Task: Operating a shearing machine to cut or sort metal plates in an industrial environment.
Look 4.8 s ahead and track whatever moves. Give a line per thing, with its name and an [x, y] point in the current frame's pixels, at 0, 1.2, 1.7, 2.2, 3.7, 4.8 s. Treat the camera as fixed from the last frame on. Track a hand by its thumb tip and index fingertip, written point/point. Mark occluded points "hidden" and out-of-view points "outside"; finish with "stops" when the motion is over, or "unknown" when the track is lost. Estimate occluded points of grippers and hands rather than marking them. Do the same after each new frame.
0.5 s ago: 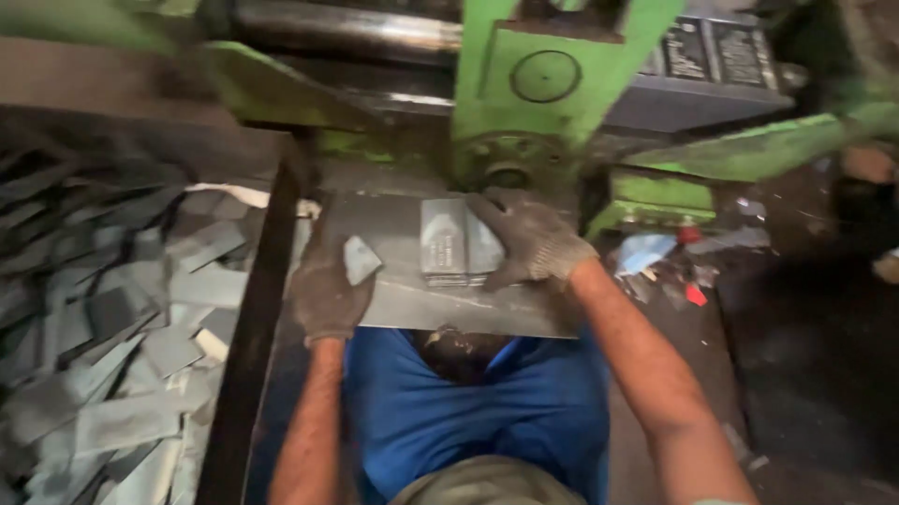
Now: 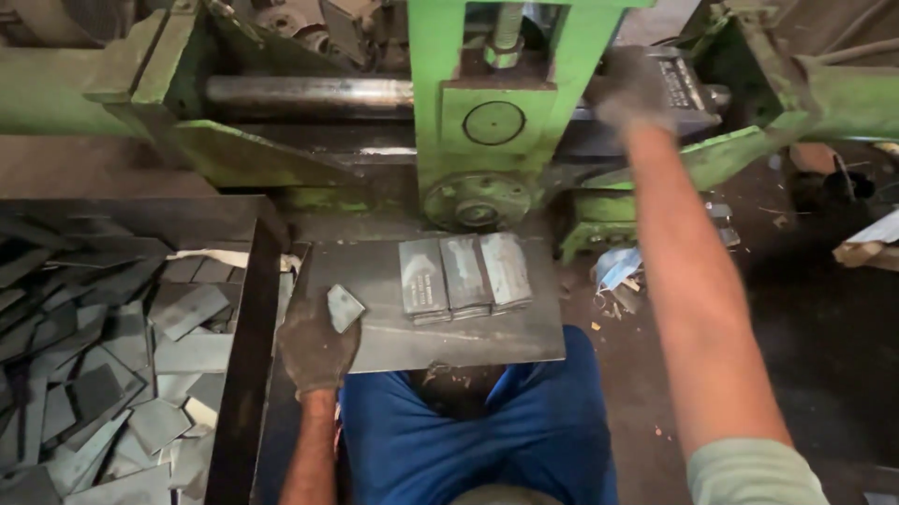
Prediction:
small grey metal plate: [344, 307] [339, 295] [406, 285] [410, 287] [420, 287] [420, 287]
dark grey metal plate: hidden [442, 286] hidden hidden [461, 285] [461, 285]
left hand: [356, 316]/[327, 291] [343, 293]/[349, 279] [361, 296]/[364, 280] [368, 297]/[368, 278] [353, 334]/[342, 319] [350, 332]/[345, 318]
right hand: [584, 74]/[594, 69] [458, 283]/[458, 249] [409, 329]/[394, 245] [416, 335]/[387, 244] [670, 128]/[647, 22] [604, 83]/[597, 60]

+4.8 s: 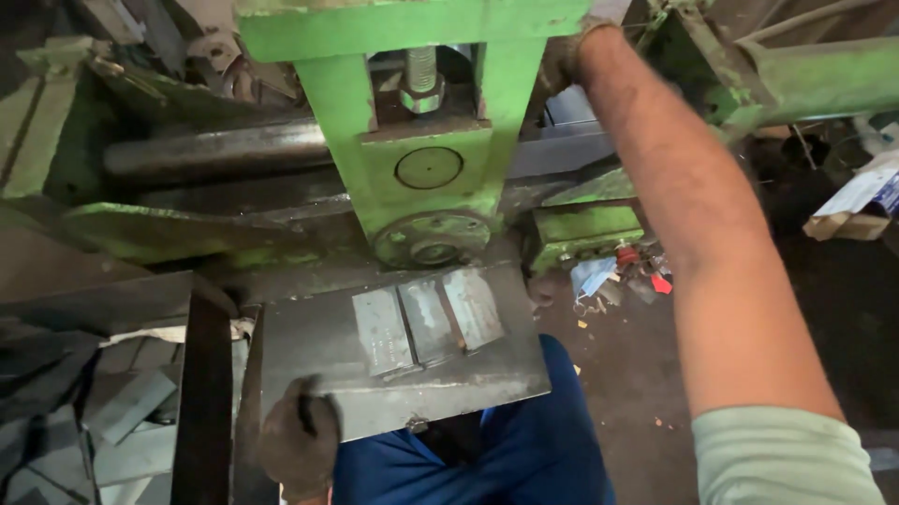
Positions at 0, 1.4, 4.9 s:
blank metal plate: [570, 105] [538, 111] [538, 111]
blank metal plate: hidden [563, 98] [594, 99]
right hand: [554, 84]/[544, 59] [581, 88]/[586, 68] [561, 130]/[565, 100]

